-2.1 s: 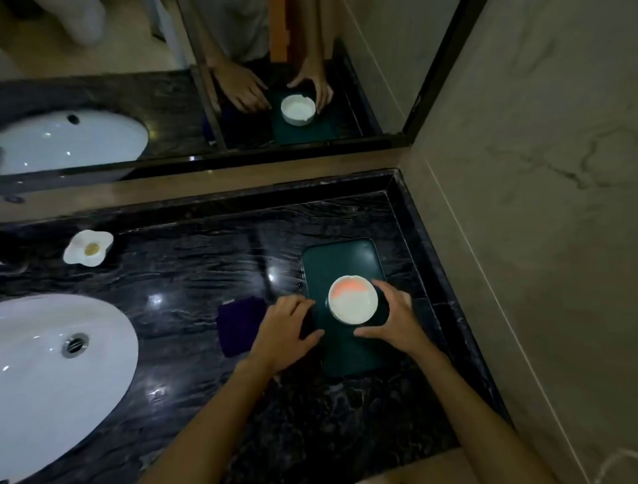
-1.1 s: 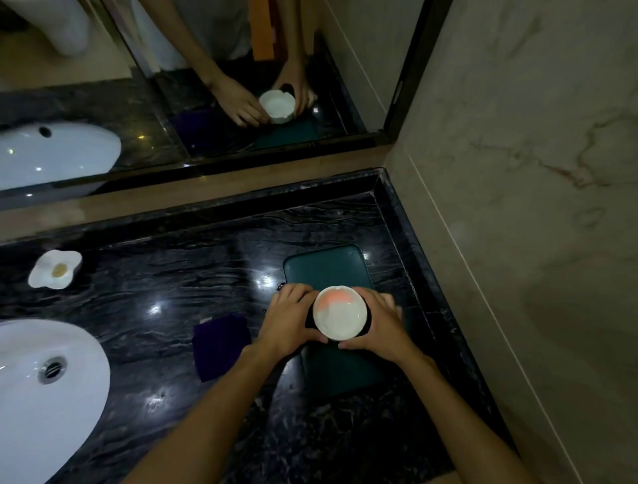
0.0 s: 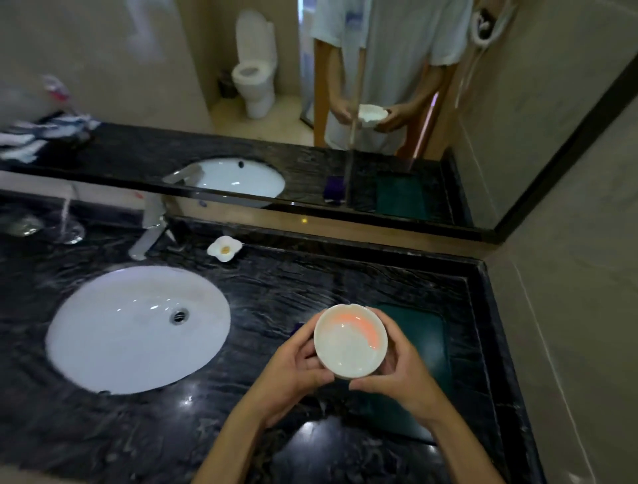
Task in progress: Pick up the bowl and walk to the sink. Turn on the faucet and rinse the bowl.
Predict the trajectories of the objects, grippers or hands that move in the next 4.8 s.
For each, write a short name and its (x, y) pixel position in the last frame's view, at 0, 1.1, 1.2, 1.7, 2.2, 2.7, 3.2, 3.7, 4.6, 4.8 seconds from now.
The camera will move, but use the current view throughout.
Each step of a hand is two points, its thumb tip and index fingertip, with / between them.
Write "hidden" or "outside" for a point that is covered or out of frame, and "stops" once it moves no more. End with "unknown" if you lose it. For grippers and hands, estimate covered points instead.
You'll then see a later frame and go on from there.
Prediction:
small white bowl: (350, 341) (2, 377) (4, 365) (58, 306) (89, 294) (122, 280) (139, 272) stops
chrome faucet lever: (154, 211) (154, 211) (154, 211) (154, 211) (154, 211) (154, 211) (164, 211) (170, 214) (176, 209) (179, 210)
left hand: (339, 380)/(330, 315) outside/(5, 348) outside/(3, 338) (43, 332)/(60, 289) (73, 310)/(95, 288) (110, 295)/(129, 275) (131, 285)/(146, 265) (133, 287)/(147, 268) stops
right hand: (347, 397)/(358, 317) (7, 431)/(38, 345) (6, 414)/(46, 332) (50, 342)/(91, 289) (91, 318)/(122, 279) (155, 226)/(153, 244) (166, 222)/(154, 234) (166, 222)/(154, 233) (162, 210)/(153, 224) (165, 237)/(165, 245)

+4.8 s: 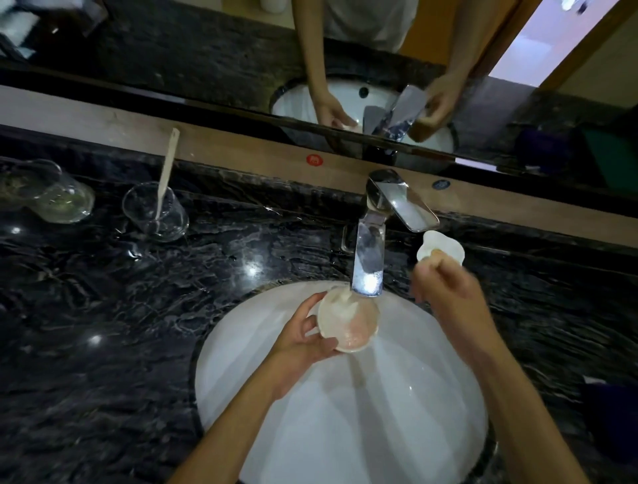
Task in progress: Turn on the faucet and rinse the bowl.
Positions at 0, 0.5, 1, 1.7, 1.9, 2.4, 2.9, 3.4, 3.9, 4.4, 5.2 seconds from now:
small white bowl: (348, 319) (349, 323) (349, 319) (348, 322) (348, 325) (346, 329) (347, 326) (347, 326) (340, 332) (341, 325) (342, 323)
left hand: (343, 343)/(333, 295) (345, 349)/(334, 299) (352, 357)/(342, 291) (344, 360)/(343, 299) (343, 360)/(340, 296) (339, 365)/(341, 304) (344, 364)/(343, 304) (342, 361)/(338, 295) (339, 369)/(342, 321) (338, 333)/(349, 337) (343, 320)/(340, 300)
right hand: (415, 264)/(423, 283) (339, 366)/(360, 299) (339, 356)/(359, 293) (343, 362)/(361, 296) (337, 365)/(360, 298) (339, 370)/(357, 307) (341, 364)/(360, 298) (334, 361)/(363, 298) (335, 369)/(349, 307) (332, 315)/(340, 300) (334, 340)/(349, 298)

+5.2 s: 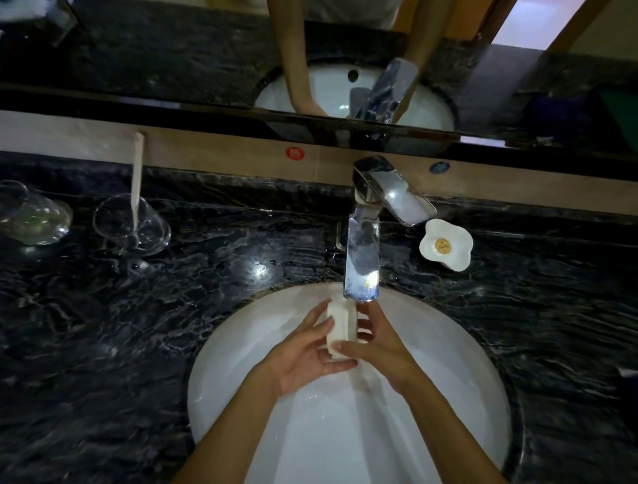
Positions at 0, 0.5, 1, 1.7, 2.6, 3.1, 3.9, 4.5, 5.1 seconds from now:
left hand: (341, 324)/(339, 301) (349, 311)/(349, 307) (353, 310)/(353, 316) (334, 300)/(363, 325) (344, 300)/(361, 315) (313, 310)/(333, 317) (311, 311)/(326, 313) (313, 319)/(327, 316) (315, 321)/(328, 311)
right hand: (333, 347)/(348, 299) (340, 342)/(350, 302) (341, 326)/(353, 307) (341, 344)/(353, 308) (344, 325)/(349, 304) (366, 310)/(345, 313) (367, 312)/(352, 303) (368, 315)/(356, 304) (367, 320)/(360, 304)

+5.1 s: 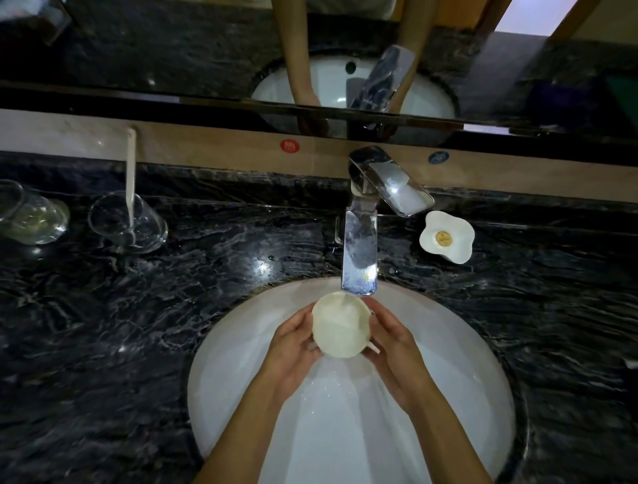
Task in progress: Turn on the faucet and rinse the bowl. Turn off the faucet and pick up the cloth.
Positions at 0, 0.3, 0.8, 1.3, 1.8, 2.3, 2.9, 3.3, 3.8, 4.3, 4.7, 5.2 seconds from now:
small white bowl: (342, 324) (344, 323) (337, 326) (343, 324) (343, 327) (347, 336) (351, 326) (348, 325) (346, 325) (348, 338) (347, 336) (376, 309)
left hand: (315, 316)/(328, 306) (318, 309)/(327, 303) (311, 316)/(324, 315) (315, 313)/(329, 305) (315, 315)/(328, 305) (319, 332)/(326, 322) (322, 325)/(330, 315) (321, 326)/(330, 317) (316, 323)/(326, 313) (316, 337)/(328, 316) (309, 336)/(332, 311) (301, 321)/(348, 277)
right hand: (367, 315)/(360, 298) (370, 317)/(357, 304) (367, 316)/(354, 304) (371, 313)/(364, 298) (368, 321)/(362, 305) (374, 319)/(359, 312) (428, 196)/(402, 233) (417, 200)/(407, 243) (406, 265)/(396, 287) (373, 338)/(360, 326) (376, 350)/(362, 322) (419, 337)/(412, 287)

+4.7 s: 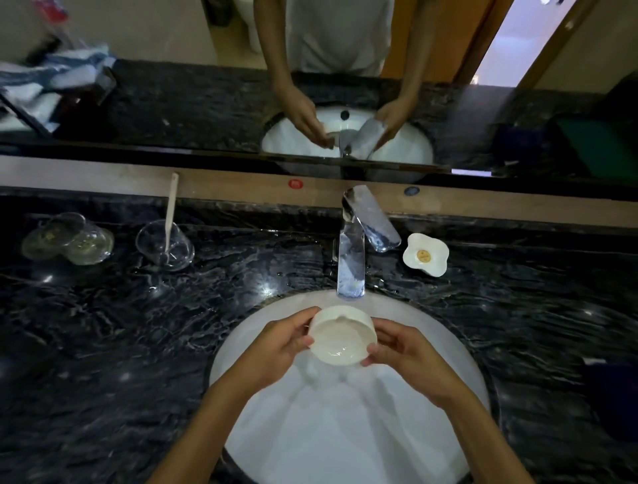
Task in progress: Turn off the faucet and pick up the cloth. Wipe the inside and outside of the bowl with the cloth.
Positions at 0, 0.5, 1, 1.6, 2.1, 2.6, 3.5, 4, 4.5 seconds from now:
small white bowl: (342, 335) (357, 299) (350, 309) (355, 344) (441, 404) (423, 404) (402, 401) (353, 422) (375, 466)
dark purple cloth: (613, 399) (613, 399) (613, 399) (613, 399) (613, 399) (594, 387) (508, 386) (369, 403) (399, 476)
left hand: (311, 336)/(329, 314) (305, 308)/(336, 275) (312, 315)/(350, 280) (316, 345)/(329, 325) (404, 407)/(423, 395) (399, 409)/(409, 406) (371, 403)/(385, 400) (329, 446)/(347, 434) (344, 457)/(352, 450)
right hand: (366, 346)/(354, 324) (390, 322)/(382, 285) (378, 334)/(374, 296) (394, 335)/(373, 331) (586, 409)/(574, 403) (592, 394)/(623, 371) (577, 407)/(545, 372) (393, 475)/(352, 430) outside

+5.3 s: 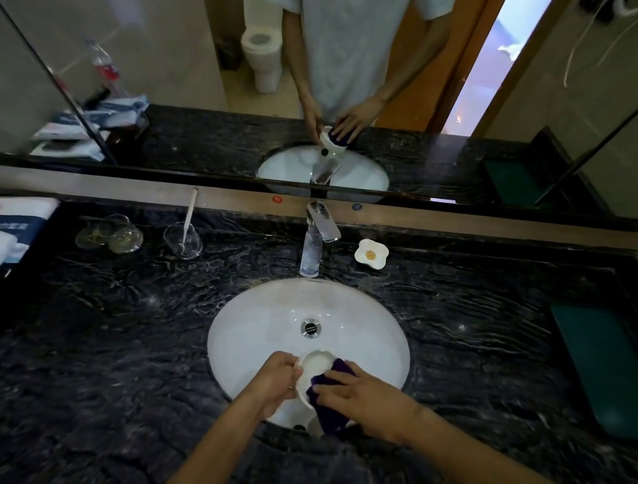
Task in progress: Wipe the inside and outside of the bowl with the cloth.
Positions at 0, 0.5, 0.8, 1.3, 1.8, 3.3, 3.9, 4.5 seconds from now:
small white bowl: (320, 378) (323, 368) (320, 349) (320, 346) (309, 354) (313, 352) (318, 350) (313, 351)
dark purple cloth: (332, 397) (319, 391) (325, 376) (317, 365) (329, 376) (315, 381) (311, 374) (323, 380)
left hand: (295, 373)/(303, 370) (301, 378)/(315, 379) (307, 352)/(318, 356) (309, 353)/(320, 357) (305, 355)/(318, 362) (300, 343)/(319, 355) (314, 342)/(319, 356) (308, 352)/(316, 358)
right hand: (351, 414)/(317, 393) (320, 429)/(309, 379) (331, 393)/(314, 363) (313, 377)/(307, 351) (335, 380)/(311, 372) (319, 397)/(304, 373) (301, 390)/(301, 364) (325, 384)/(306, 372)

